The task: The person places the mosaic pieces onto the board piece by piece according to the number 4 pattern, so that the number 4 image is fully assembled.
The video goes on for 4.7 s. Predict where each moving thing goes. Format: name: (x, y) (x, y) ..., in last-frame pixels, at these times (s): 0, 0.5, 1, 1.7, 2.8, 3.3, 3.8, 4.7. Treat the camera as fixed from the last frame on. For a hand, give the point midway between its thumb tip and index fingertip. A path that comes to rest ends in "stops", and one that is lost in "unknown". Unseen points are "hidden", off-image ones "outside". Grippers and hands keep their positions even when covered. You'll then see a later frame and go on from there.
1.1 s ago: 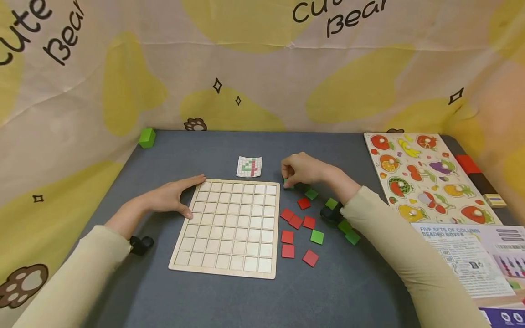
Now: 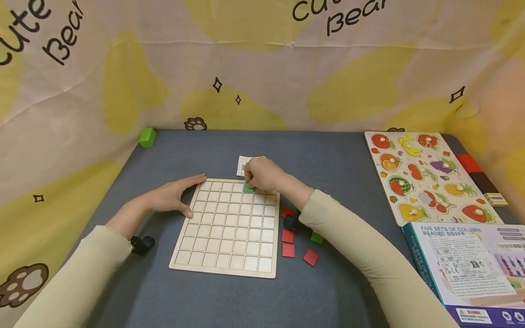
green square tile: (311, 192) (311, 192) (311, 193) (277, 182) (235, 198) stops
light green square tile: (332, 203) (332, 203) (332, 203) (332, 203) (332, 203) (332, 203) (332, 203) (282, 173)
right hand: (245, 187) (281, 187) (310, 194) (273, 181) (232, 194) (277, 188) (326, 204) (278, 174)

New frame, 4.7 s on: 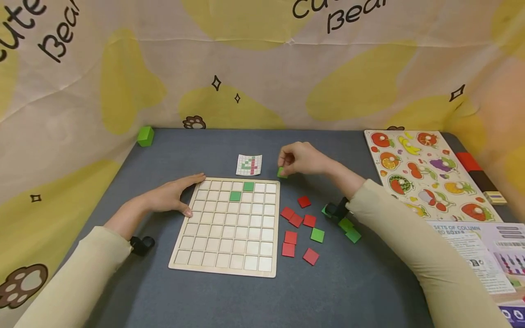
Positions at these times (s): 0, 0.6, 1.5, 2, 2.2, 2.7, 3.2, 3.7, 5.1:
light green square tile: (282, 172) (223, 201) (221, 206) stops
light green square tile: (317, 235) (317, 235) (317, 235) (317, 235) (317, 235) (318, 235) (289, 224) (221, 202) (206, 217)
right hand: (278, 173) (219, 197) (256, 184) (320, 204) (320, 223) (316, 238) (287, 224) (219, 200) (247, 198)

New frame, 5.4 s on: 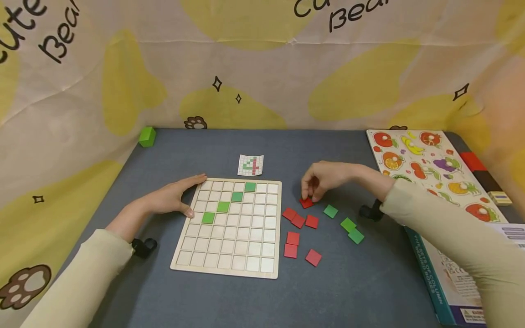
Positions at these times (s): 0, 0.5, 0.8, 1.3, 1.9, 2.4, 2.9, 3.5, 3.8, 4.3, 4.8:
green square tile: (331, 211) (331, 211) (331, 211) (292, 189) (208, 215) (202, 230) stops
right hand: (306, 201) (330, 211) (331, 210) (290, 187) (206, 211) (201, 226) (203, 228) (226, 209) (279, 201) (345, 220) (347, 227)

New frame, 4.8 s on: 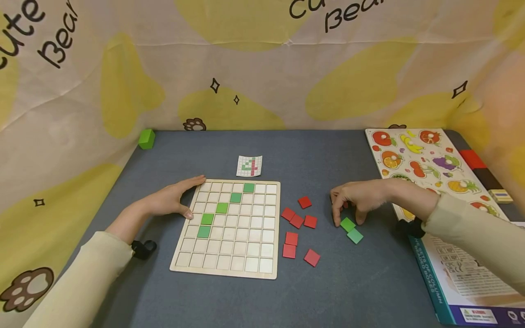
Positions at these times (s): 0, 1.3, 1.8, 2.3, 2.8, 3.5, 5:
light green square tile: (348, 224) (261, 195) (219, 217) (215, 231) stops
green square tile: (354, 235) (354, 235) (354, 235) (354, 235) (354, 235) (354, 235) (331, 229)
right hand: (345, 227) (257, 196) (215, 214) (211, 227) (218, 226) (316, 215) (326, 228)

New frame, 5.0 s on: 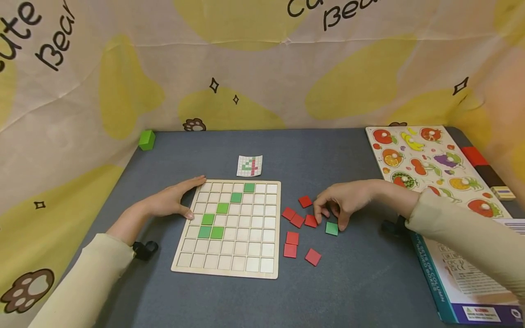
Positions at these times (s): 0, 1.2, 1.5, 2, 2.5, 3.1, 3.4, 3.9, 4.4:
green square tile: (331, 229) (230, 225) (228, 233) stops
red square tile: (305, 201) (305, 201) (305, 201) (305, 201) (305, 201) (305, 201) (292, 192) (252, 189) (247, 198)
right hand: (327, 228) (227, 221) (227, 229) (232, 226) (293, 195) (305, 201) (291, 190) (251, 187) (244, 197)

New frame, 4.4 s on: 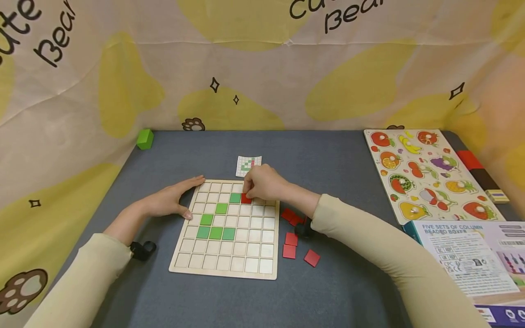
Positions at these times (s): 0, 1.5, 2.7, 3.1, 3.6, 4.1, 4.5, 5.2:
red square tile: (288, 215) (287, 208) (245, 210) stops
red square tile: (296, 220) (296, 220) (296, 220) (296, 220) (295, 222) (282, 210) (256, 212) (242, 222)
right hand: (244, 197) (283, 205) (244, 208) (272, 207) (293, 224) (279, 211) (251, 208) (241, 219)

